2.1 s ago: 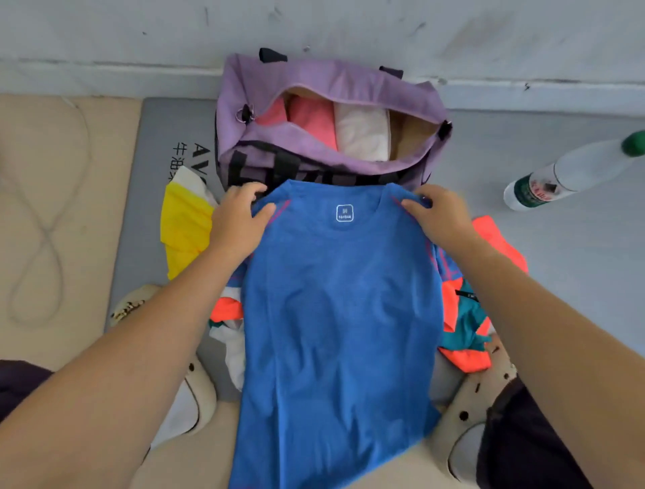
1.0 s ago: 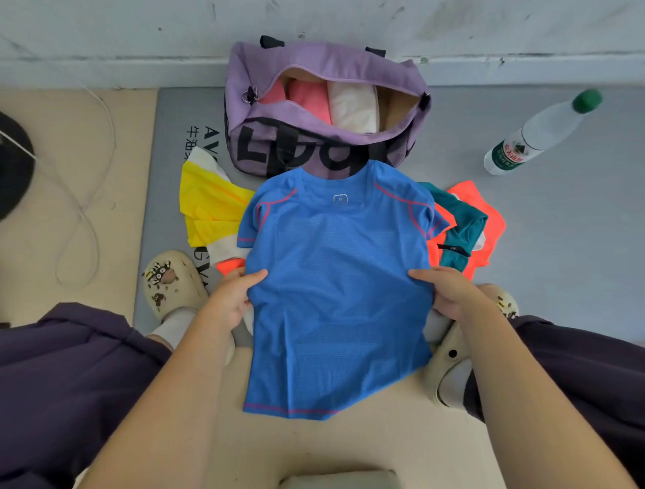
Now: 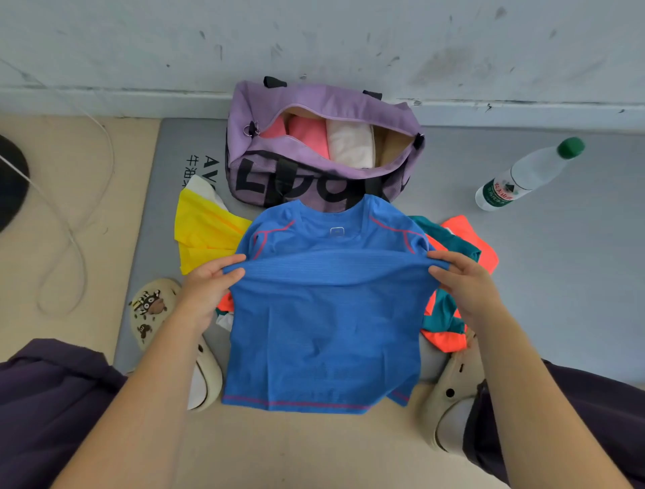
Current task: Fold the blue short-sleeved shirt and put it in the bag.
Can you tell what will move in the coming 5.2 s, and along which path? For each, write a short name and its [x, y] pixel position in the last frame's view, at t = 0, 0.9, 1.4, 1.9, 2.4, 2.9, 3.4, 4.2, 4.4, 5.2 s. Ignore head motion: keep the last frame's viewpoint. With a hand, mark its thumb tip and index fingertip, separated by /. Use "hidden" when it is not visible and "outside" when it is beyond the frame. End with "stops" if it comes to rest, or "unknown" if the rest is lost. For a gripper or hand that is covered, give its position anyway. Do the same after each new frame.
blue short-sleeved shirt: [333, 297] [350, 250] [368, 173] [338, 287] [332, 311] [331, 303] [332, 294] [334, 293] [332, 293] [327, 279]
left hand: [242, 271]/[244, 256] [214, 199]/[213, 202] [177, 151]/[177, 160] [242, 341]/[235, 341] [250, 301]/[244, 311] [286, 262]/[280, 269] [275, 244]/[265, 257] [287, 237]/[278, 233] [285, 234]/[277, 233] [352, 283]/[348, 253]
right hand: [431, 270]/[428, 256] [482, 196]/[481, 206] [538, 171]/[531, 177] [434, 338]/[442, 331] [433, 310]/[439, 304] [399, 275]/[411, 278] [394, 246]/[402, 249] [369, 237]/[375, 227] [382, 238]/[390, 224] [381, 224]/[389, 221]

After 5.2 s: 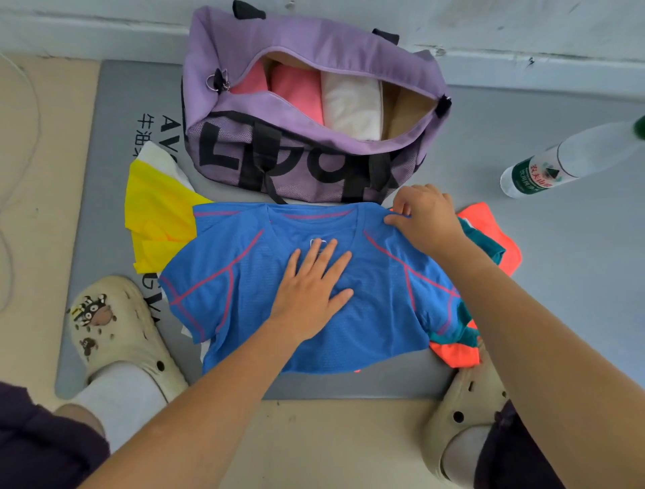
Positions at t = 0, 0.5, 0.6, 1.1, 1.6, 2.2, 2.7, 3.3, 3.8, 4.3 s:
blue short-sleeved shirt: [317, 282] [318, 279] [316, 280] [306, 286] [304, 287] [307, 288] [289, 288] [284, 291] [274, 317] hidden
left hand: [349, 288]/[345, 250] [362, 315]/[357, 287] [360, 316]/[356, 281] [372, 347]/[360, 284] [369, 363]/[362, 289] [374, 359]/[363, 288] [209, 350]/[200, 356] [215, 361]/[201, 369] [216, 296]/[219, 284] unknown
right hand: [387, 216]/[398, 212] [434, 235]/[441, 223] [449, 202]/[459, 196] [425, 349]/[430, 341] [430, 345]/[435, 355] [411, 339]/[409, 341] [310, 324]/[335, 334] [310, 321]/[334, 328] [313, 271]/[330, 276] unknown

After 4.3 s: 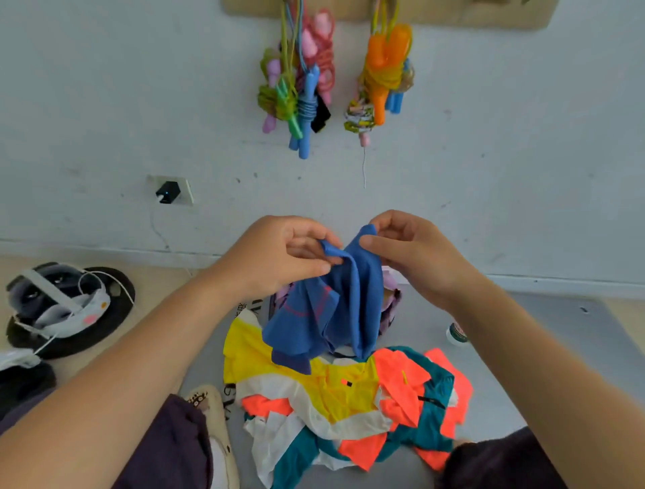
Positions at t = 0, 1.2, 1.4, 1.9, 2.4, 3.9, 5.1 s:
blue short-sleeved shirt: [333, 302] [359, 336] [366, 334] [348, 327] [345, 313] [370, 305] [346, 397]
left hand: [330, 270]/[340, 248] [372, 281]/[356, 275] [372, 282]/[363, 272] [358, 266]/[355, 263] [345, 253]/[346, 245] [318, 266]/[320, 270] [308, 453]/[297, 449]
right hand: [360, 242]/[368, 237] [378, 276]/[369, 280] [381, 280]/[370, 281] [357, 292]/[371, 291] [368, 315]/[381, 313] [424, 266]/[420, 271] [384, 457]/[392, 449]

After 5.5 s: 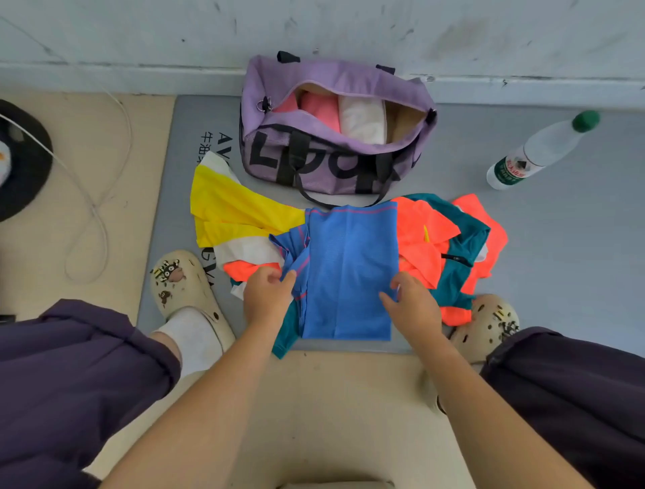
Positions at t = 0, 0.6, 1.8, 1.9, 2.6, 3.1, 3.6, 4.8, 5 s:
blue short-sleeved shirt: [346, 272] [341, 268] [341, 268] [340, 268] [344, 276] [350, 275] [348, 274] [354, 240] [351, 227]
left hand: [292, 270]/[284, 278] [286, 270]/[273, 274] [275, 247]/[271, 250] [276, 249]/[270, 252] [283, 243]/[276, 239] [318, 242]/[314, 238] [313, 283]/[308, 285] [306, 219]/[313, 220] [314, 200]/[318, 201]
right hand: [382, 295]/[394, 290] [343, 287]/[353, 253] [341, 285]/[352, 253] [341, 285]/[352, 254] [332, 266]/[336, 259] [388, 273]/[389, 272] [388, 291]/[395, 297] [394, 225]/[391, 227] [387, 209]/[389, 205]

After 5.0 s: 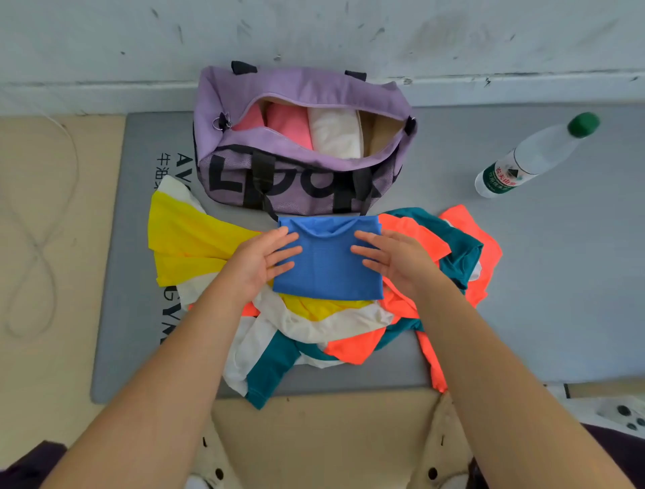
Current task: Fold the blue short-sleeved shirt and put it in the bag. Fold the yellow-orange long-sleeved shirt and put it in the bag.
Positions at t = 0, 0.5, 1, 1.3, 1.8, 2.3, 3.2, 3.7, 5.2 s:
blue short-sleeved shirt: [328, 259] [327, 257] [331, 262] [328, 288] [321, 313] [317, 238] [314, 130] [301, 131] [301, 131]
left hand: [284, 229]/[289, 228] [285, 265]/[279, 266] [297, 261]/[279, 263] [295, 302]/[288, 307] [300, 294]/[294, 298] [277, 220]/[277, 218] [264, 116]/[261, 109] [284, 148]/[279, 153] unknown
right hand: [367, 235]/[369, 230] [370, 261]/[379, 270] [365, 270]/[377, 277] [373, 297]/[387, 300] [344, 296]/[349, 300] [360, 215]/[359, 230] [349, 108]/[355, 111] [342, 158]/[344, 154] unknown

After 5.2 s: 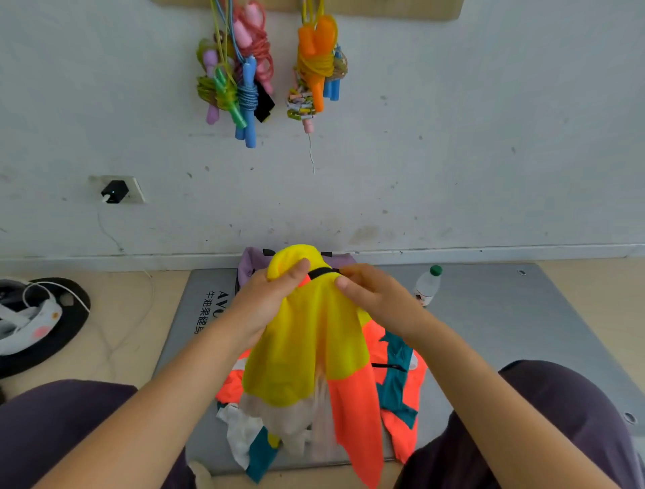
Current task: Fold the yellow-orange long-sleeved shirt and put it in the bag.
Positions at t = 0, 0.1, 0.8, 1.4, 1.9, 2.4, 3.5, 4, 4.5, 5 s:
yellow-orange long-sleeved shirt: [307, 343] [300, 334] [331, 349] [320, 359] [319, 355] [345, 359] [317, 351] [321, 365] [323, 369] [326, 372]
left hand: [312, 258]/[317, 271] [301, 254]/[302, 264] [311, 266]/[326, 282] [329, 300]/[329, 285] [307, 282]/[300, 267] [325, 324]/[341, 328] [271, 283]/[250, 304] [266, 319]/[261, 334] [277, 340]/[241, 342] [265, 360]/[236, 345]
right hand: [335, 277]/[335, 280] [336, 290]/[344, 309] [333, 291]/[320, 289] [339, 288]/[329, 277] [334, 301]/[331, 308] [370, 266]/[355, 270] [373, 281]/[397, 304] [372, 329]/[389, 342] [376, 344]/[406, 339] [377, 353]/[408, 344]

